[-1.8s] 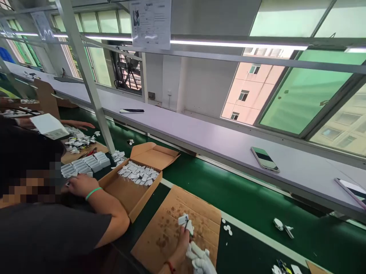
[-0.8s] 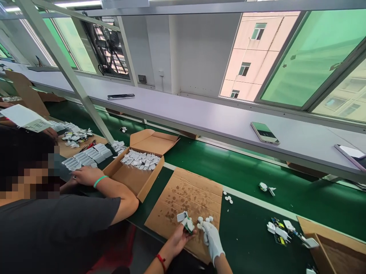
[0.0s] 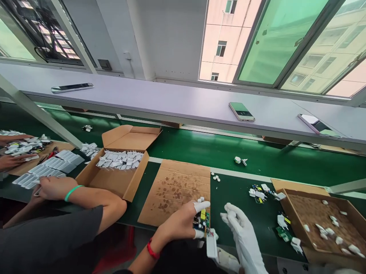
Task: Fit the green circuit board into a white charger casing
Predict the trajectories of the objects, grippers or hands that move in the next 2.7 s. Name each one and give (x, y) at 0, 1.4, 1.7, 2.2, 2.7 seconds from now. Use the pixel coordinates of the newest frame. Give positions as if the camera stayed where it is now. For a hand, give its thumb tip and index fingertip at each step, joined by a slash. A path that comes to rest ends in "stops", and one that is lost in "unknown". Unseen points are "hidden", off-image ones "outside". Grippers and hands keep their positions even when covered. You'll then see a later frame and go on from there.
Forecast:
green circuit board with white charger plug: (206, 231) (225, 273) outside outside (226, 266)
left hand: (201, 238)/(212, 206) outside/(228, 213) outside/(231, 217) outside/(233, 214) outside/(229, 213)

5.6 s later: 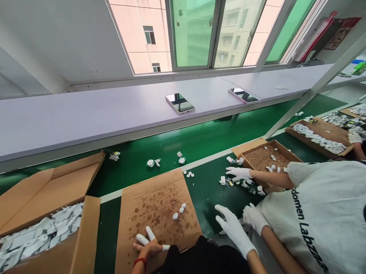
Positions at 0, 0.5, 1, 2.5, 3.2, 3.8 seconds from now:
green circuit board with white charger plug: (227, 181) (223, 183) (198, 229) (162, 269) outside outside
left hand: (174, 241)/(149, 234) (173, 237)/(154, 225) (178, 227)/(180, 224) (175, 267)/(175, 226) outside/(197, 235) outside/(205, 243)
right hand: (218, 215)/(213, 206) (219, 185)/(215, 186) (208, 208)/(198, 207) (190, 241)/(181, 238) outside/(179, 249) (197, 273)/(186, 244)

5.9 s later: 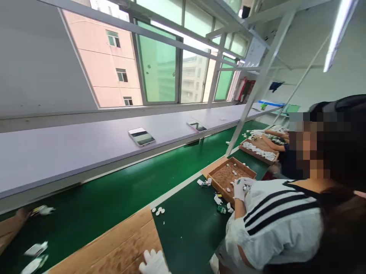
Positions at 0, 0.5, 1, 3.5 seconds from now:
green circuit board with white charger plug: hidden hidden (167, 242) outside

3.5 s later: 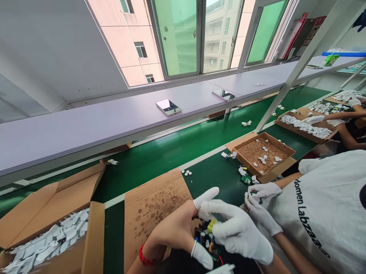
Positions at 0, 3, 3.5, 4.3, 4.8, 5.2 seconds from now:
green circuit board with white charger plug: (209, 244) (150, 201) (144, 170) stops
stained flat cardboard sheet: (160, 213) (160, 213) (160, 213) (160, 217) (173, 213) (151, 230)
left hand: outside/(215, 188) (154, 200)/(153, 206) (153, 216)/(145, 212) (139, 253)/(125, 258) (151, 244)/(144, 241) outside

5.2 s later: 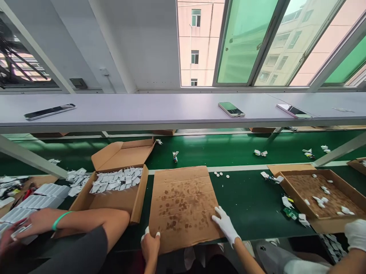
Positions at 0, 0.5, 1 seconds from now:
stained flat cardboard sheet: (183, 205) (202, 204) (189, 204)
left hand: (154, 232)/(148, 229) (175, 224)/(170, 216) (159, 233)/(155, 226)
right hand: (213, 217)/(215, 208) (229, 216)/(230, 211) (214, 224)/(216, 216)

